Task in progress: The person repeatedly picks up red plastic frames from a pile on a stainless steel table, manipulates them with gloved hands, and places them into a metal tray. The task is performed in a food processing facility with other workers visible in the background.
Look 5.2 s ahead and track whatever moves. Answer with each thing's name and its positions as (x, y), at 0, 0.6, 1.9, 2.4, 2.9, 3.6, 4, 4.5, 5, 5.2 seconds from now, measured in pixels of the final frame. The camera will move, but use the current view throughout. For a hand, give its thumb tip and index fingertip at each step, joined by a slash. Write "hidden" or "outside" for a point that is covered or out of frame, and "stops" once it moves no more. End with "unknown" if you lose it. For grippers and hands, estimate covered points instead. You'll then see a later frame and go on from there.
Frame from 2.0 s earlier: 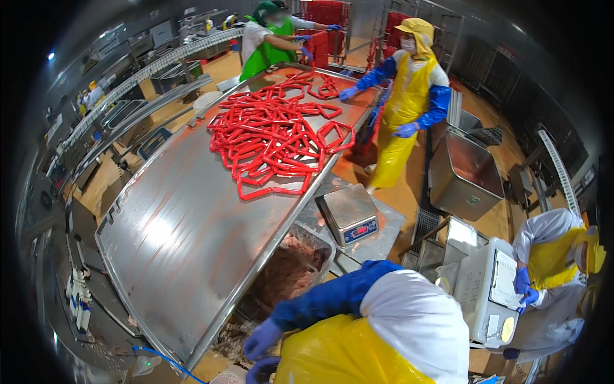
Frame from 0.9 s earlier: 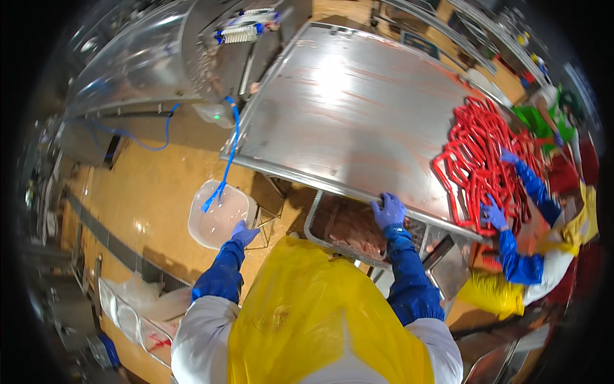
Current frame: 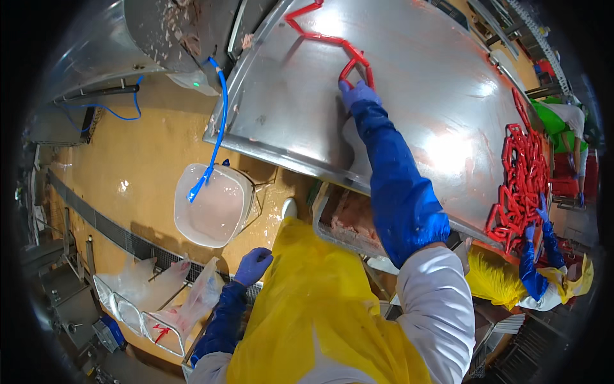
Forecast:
long chain of red sausages: (338, 42) (324, 61) (327, 78) (307, 74) (320, 69) (322, 88) (323, 85) (325, 63) (319, 67) (312, 64)
left hand: (269, 257)/(267, 252) (355, 141)/(355, 143) (354, 159)/(353, 153) (402, 188)/(402, 176) (360, 160)/(352, 152) (389, 198)/(388, 203) (379, 196)/(375, 197) (397, 170)/(397, 160) (368, 167)/(361, 173) (372, 158)/(367, 163)
right hand: (336, 86)/(350, 84) (380, 148)/(373, 142) (525, 248)/(514, 253) (440, 174)/(427, 177) (481, 106)/(472, 112) (391, 199)/(387, 204) (377, 196)/(371, 197) (390, 168)/(396, 152) (356, 185)/(355, 178) (364, 210)/(365, 205)

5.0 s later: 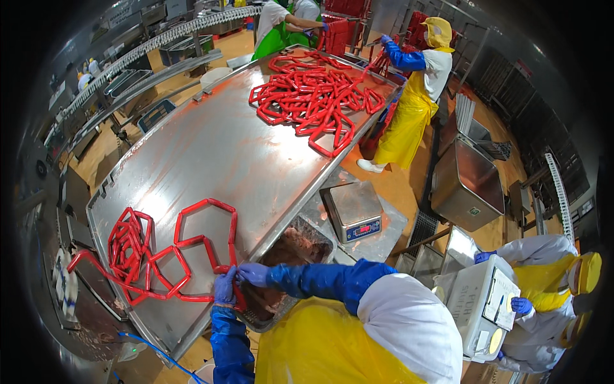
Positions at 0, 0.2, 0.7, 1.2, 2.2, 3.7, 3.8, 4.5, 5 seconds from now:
long chain of red sausages: (158, 254) (152, 261) (153, 256) (149, 261) (140, 268) (151, 257) stops
left hand: (229, 266)/(233, 272) (216, 265)/(221, 269) (236, 277)/(238, 273) (233, 278)/(237, 276) (166, 288)/(152, 288) (249, 367)/(242, 365) (234, 362)/(228, 364) (220, 362)/(226, 366) (235, 369)/(232, 371)
right hand: (243, 279)/(240, 276) (273, 276)/(271, 272) (244, 275)/(240, 273) (235, 273)/(232, 271) (109, 200)/(109, 195) (321, 300)/(320, 296) (309, 289)/(310, 284) (240, 310)/(241, 312) (244, 266)/(248, 261)

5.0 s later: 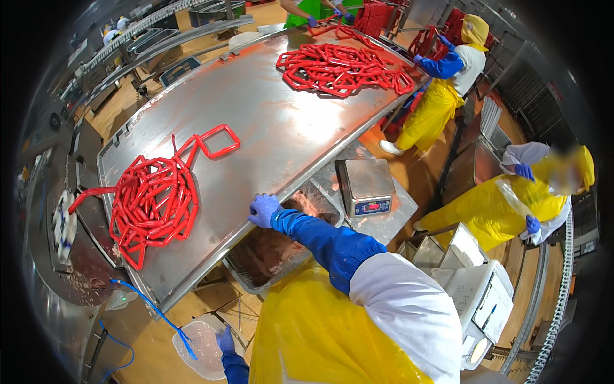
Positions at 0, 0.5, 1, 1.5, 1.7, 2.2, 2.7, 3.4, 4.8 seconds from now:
right hand: (251, 218)/(256, 213) (252, 218)/(257, 212) (251, 218)/(256, 213) (250, 218)/(256, 213) (251, 218)/(257, 213) (257, 212)/(261, 208) (261, 209)/(267, 203) (302, 296)/(298, 296) (321, 129)/(334, 117)

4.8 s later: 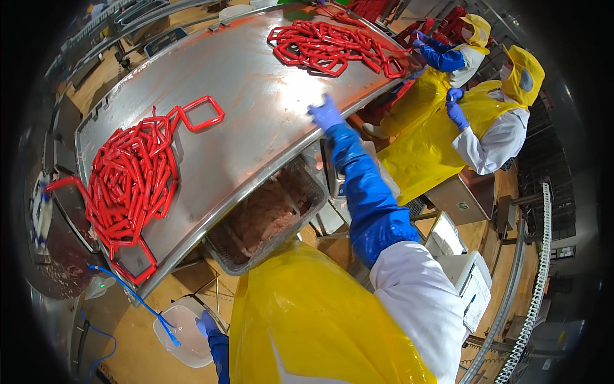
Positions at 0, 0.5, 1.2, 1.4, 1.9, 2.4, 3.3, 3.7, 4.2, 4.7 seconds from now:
left hand: (204, 311)/(197, 316) (205, 311)/(199, 314) (205, 310)/(199, 316) (205, 311)/(200, 317) (191, 321)/(200, 319) (190, 303)/(193, 309) (198, 279)/(205, 279) (203, 282)/(204, 277) (194, 278)/(204, 276) (190, 264)/(195, 261)
right hand: (305, 108)/(321, 97) (245, 195)/(248, 179) (244, 196)/(247, 179) (247, 195)/(251, 181) (246, 193)/(245, 192) (215, 208)/(212, 201) (225, 206)/(222, 197) stops

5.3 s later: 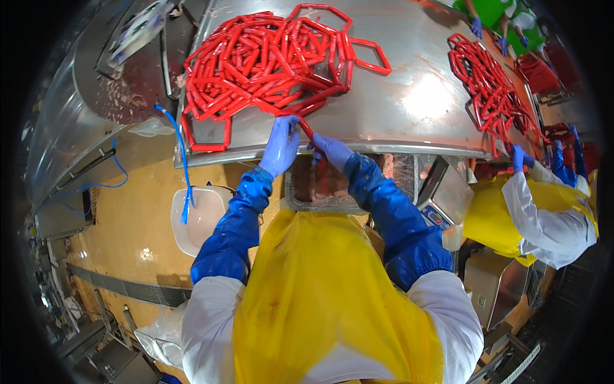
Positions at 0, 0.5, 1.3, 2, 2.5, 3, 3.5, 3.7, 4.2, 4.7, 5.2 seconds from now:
long chain of red sausages: (264, 67) (275, 60) (272, 68) (264, 69) (265, 72) (272, 69) (261, 71) (264, 68) (263, 69) (264, 69) (270, 67)
left hand: (298, 136)/(297, 120) (351, 153)/(355, 146) (354, 201)/(365, 191) (254, 197)/(264, 218) (228, 138)/(231, 139) (369, 75)/(378, 72) (326, 47)/(336, 53) (330, 75)/(339, 81) (329, 90)/(335, 99) (328, 112)/(327, 105) (337, 108)/(340, 124)
right hand: (313, 134)/(307, 143) (357, 153)/(356, 147) (342, 179)/(338, 180) (346, 130)/(366, 129) (408, 122)/(397, 118) (510, 211)/(502, 194) (402, 108)/(408, 109) (359, 79)/(337, 86) (337, 80)/(331, 74) (336, 122)/(339, 129) (335, 118)/(330, 120)

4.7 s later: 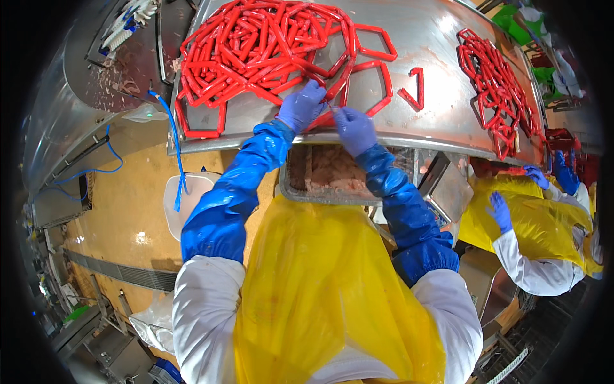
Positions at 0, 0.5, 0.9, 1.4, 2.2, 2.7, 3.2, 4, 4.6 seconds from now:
left hand: (326, 101)/(325, 93) (335, 97)/(338, 113) (331, 100)/(339, 111) (320, 99)/(326, 111) (332, 96)/(337, 95) (344, 104)/(343, 100) (349, 115)/(351, 97) (368, 162)/(372, 148) (348, 161)/(346, 156)
right hand: (334, 111)/(337, 119) (333, 106)/(328, 108) (337, 111)/(328, 119) (348, 113)/(350, 110) (340, 94)/(344, 94) (338, 109)/(337, 111) (365, 82)/(351, 93) (404, 128)/(398, 124) (349, 167)/(348, 159)

